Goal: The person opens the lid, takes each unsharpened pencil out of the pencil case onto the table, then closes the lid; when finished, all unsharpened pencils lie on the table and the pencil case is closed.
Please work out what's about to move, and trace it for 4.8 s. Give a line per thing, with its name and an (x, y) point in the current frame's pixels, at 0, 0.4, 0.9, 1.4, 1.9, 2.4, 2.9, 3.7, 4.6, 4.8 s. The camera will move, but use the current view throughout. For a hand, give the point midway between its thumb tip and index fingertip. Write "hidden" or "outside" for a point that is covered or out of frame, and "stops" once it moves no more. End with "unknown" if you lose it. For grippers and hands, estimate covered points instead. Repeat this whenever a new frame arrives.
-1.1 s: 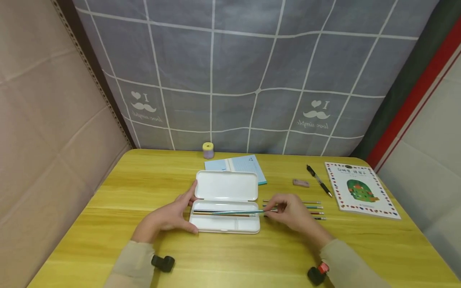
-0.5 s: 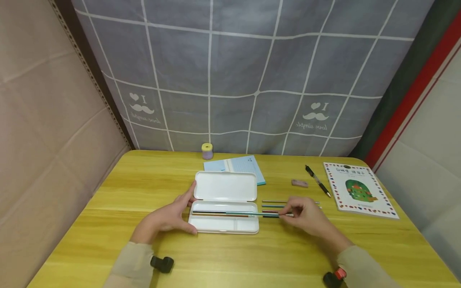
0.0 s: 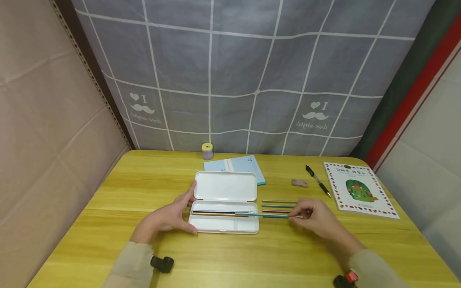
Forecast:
teal pencil: (269, 215) (278, 218) (288, 219) (294, 220) stops
right hand: (291, 220) (298, 222) (310, 223) (315, 225) (317, 225) (317, 227) (316, 227) (313, 224) (267, 211) (259, 211)

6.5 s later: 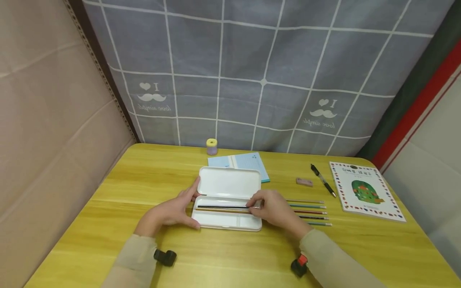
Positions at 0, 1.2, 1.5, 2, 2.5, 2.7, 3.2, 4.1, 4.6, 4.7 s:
black pencil: (229, 207) (274, 210) (285, 216) (297, 223) (299, 227) (299, 228) (300, 230) (322, 231) stops
right hand: (248, 211) (294, 215) (306, 220) (320, 229) (323, 232) (323, 232) (323, 235) (311, 219) (273, 210) (267, 210)

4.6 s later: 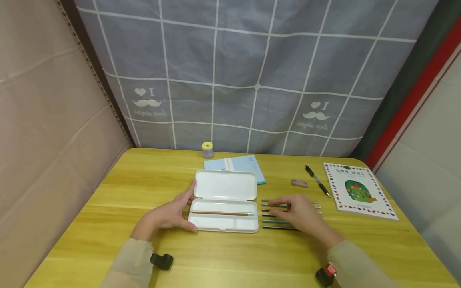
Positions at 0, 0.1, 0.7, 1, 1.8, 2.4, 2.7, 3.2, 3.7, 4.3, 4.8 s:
yellow pencil: (223, 214) (223, 214) (223, 214) (223, 214) (225, 208) (225, 208) (229, 207) (244, 213) (262, 213) (289, 226) (298, 232)
right hand: (269, 211) (263, 211) (244, 211) (243, 212) (241, 213) (242, 213) (246, 212) (262, 216) (283, 217) (310, 231) (320, 236)

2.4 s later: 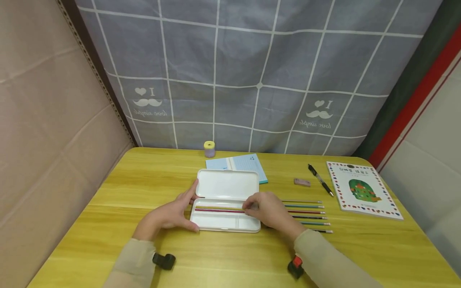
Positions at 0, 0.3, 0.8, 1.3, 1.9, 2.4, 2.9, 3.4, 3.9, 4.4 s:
yellow pencil: (228, 208) (231, 207) (247, 213) (265, 214) (292, 228) (302, 235) (306, 239) (306, 239) (306, 239) (301, 240)
right hand: (244, 213) (248, 212) (265, 216) (286, 218) (313, 232) (323, 237) (325, 241) (323, 243) (322, 243) (297, 223)

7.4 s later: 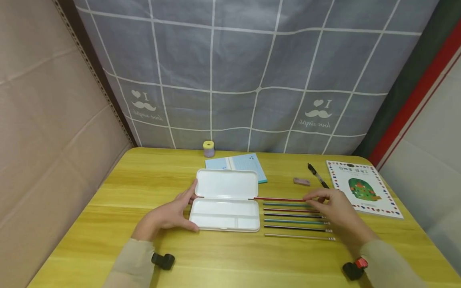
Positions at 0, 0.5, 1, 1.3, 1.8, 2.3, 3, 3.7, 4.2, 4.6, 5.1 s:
white pencil case: (225, 201) (225, 201) (225, 201) (225, 201) (225, 201) (225, 201) (225, 201) (225, 205) (224, 212) stops
red pencil: (285, 199) (293, 196) (292, 194) (293, 195) stops
right hand: (306, 201) (312, 198) (310, 197) (310, 198) (305, 192) (272, 186) (254, 182) (259, 191) (259, 208) (257, 219) (255, 228)

